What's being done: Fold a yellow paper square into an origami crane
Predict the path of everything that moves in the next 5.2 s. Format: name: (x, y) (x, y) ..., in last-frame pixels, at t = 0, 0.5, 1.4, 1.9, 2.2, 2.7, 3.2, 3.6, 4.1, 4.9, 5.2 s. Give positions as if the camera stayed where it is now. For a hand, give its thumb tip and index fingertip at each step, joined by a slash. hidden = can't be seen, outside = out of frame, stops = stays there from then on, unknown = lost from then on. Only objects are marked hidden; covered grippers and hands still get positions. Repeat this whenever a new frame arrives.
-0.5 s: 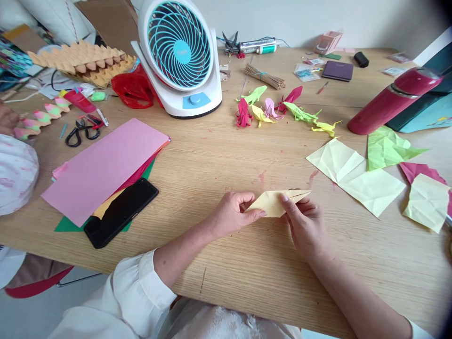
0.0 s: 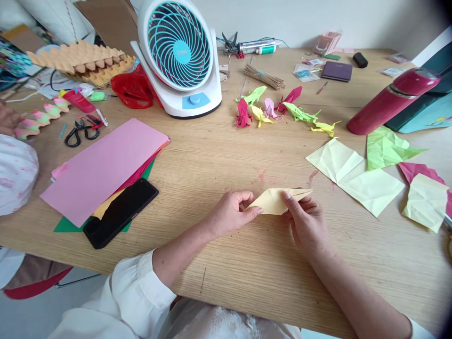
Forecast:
folded pale yellow origami paper: (275, 201) (276, 200) (281, 196) (284, 194) (284, 194) (283, 195) (271, 204) (259, 217) (257, 219) (258, 223) (257, 226)
left hand: (263, 210)/(250, 214) (264, 210)/(249, 214) (266, 206)/(255, 213) (263, 203)/(255, 208) (261, 203)/(253, 208) (253, 187)/(248, 199) (260, 195)/(255, 202) (268, 209)/(253, 212) (269, 209)/(254, 211) (269, 217)/(259, 215) (270, 224)/(259, 219)
right hand: (284, 194)/(283, 197) (286, 192)/(285, 196) (292, 187)/(293, 196) (294, 187)/(298, 199) (296, 186)/(299, 198) (296, 186)/(298, 198) (280, 196)/(277, 199) (263, 209)/(267, 216) (262, 210)/(264, 212) (271, 211)/(268, 217) (267, 215)/(267, 220)

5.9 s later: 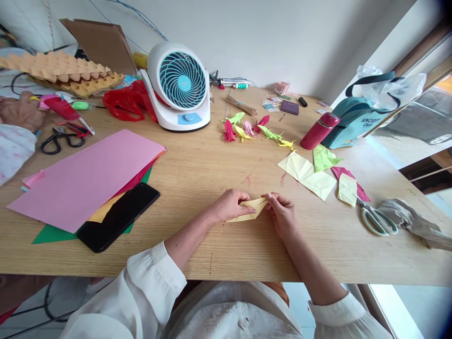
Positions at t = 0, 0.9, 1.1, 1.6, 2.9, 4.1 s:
folded pale yellow origami paper: (253, 210) (253, 205) (252, 214) (246, 222) (246, 218) (249, 213)
left hand: (257, 212)/(247, 212) (255, 206)/(245, 209) (253, 214)/(241, 213) (251, 221)/(236, 216) (252, 207)/(244, 212) (245, 219)/(239, 216)
right hand: (266, 195)/(264, 203) (270, 195)/(268, 201) (266, 198)/(263, 198) (251, 215)/(257, 222) (253, 215)/(260, 220) (251, 211)/(259, 219)

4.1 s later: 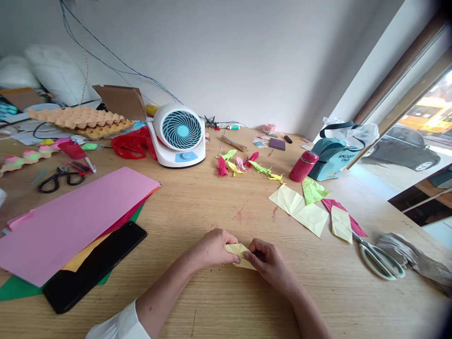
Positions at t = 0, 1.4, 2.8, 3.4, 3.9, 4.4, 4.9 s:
folded pale yellow origami paper: (240, 255) (252, 260) (245, 289) (246, 289) (241, 286) stops
left hand: (236, 263)/(230, 259) (245, 288)/(255, 284) (238, 308)/(244, 302) (237, 307)/(245, 302) (227, 316)/(240, 305) (234, 305)/(237, 304) (235, 304)/(233, 311)
right hand: (243, 253)/(251, 262) (260, 266)/(269, 282) (262, 307)/(252, 293) (266, 313)/(254, 292) (254, 313)/(241, 307) (250, 312)/(242, 306) (248, 310)/(242, 310)

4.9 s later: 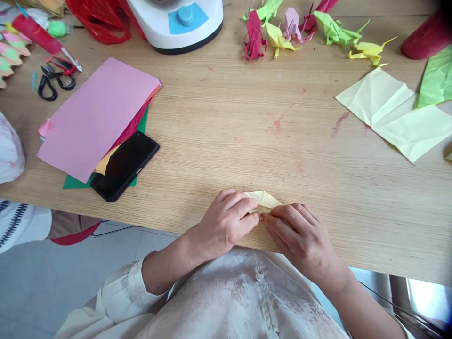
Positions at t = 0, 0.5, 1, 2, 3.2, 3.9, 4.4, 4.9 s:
left hand: (257, 218)/(254, 220) (255, 216)/(253, 218) (257, 215)/(258, 218) (258, 211)/(257, 216) (259, 207)/(256, 214) (262, 209)/(257, 215) (260, 207)/(258, 214) (259, 206)/(257, 212)
right hand: (270, 224)/(264, 222) (271, 221)/(265, 221) (272, 221)/(265, 220) (281, 222)/(275, 219) (278, 213)/(280, 219) (292, 217)/(289, 218) (288, 216)/(289, 217) (287, 215)/(289, 218)

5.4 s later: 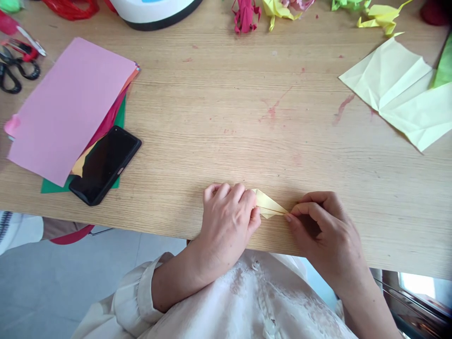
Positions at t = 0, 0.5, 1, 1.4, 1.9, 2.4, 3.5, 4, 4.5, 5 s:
right hand: (291, 214)/(291, 216) (295, 221)/(293, 217) (285, 234)/(280, 213) (285, 233)/(279, 212) (287, 234)/(283, 213) (286, 233)/(283, 211) (282, 233)/(278, 215) (279, 233)/(269, 214) (283, 233)/(277, 215) (299, 237)/(297, 216)

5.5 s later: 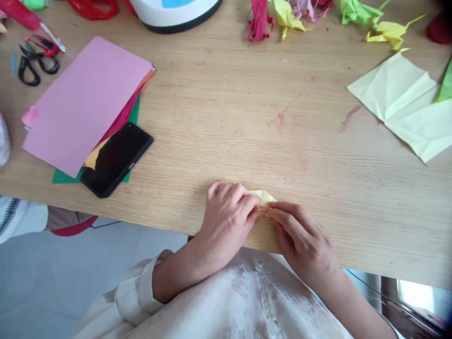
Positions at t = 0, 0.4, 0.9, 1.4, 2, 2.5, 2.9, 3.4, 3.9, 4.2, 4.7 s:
left hand: (260, 208)/(255, 210) (251, 205)/(248, 212) (250, 205)/(247, 211) (249, 204)/(246, 210) (249, 203)/(245, 209) (247, 203)/(244, 209) (244, 202)/(243, 208) (240, 201)/(243, 202) (246, 205)/(246, 199) (243, 206)/(246, 200) (243, 203)/(246, 199)

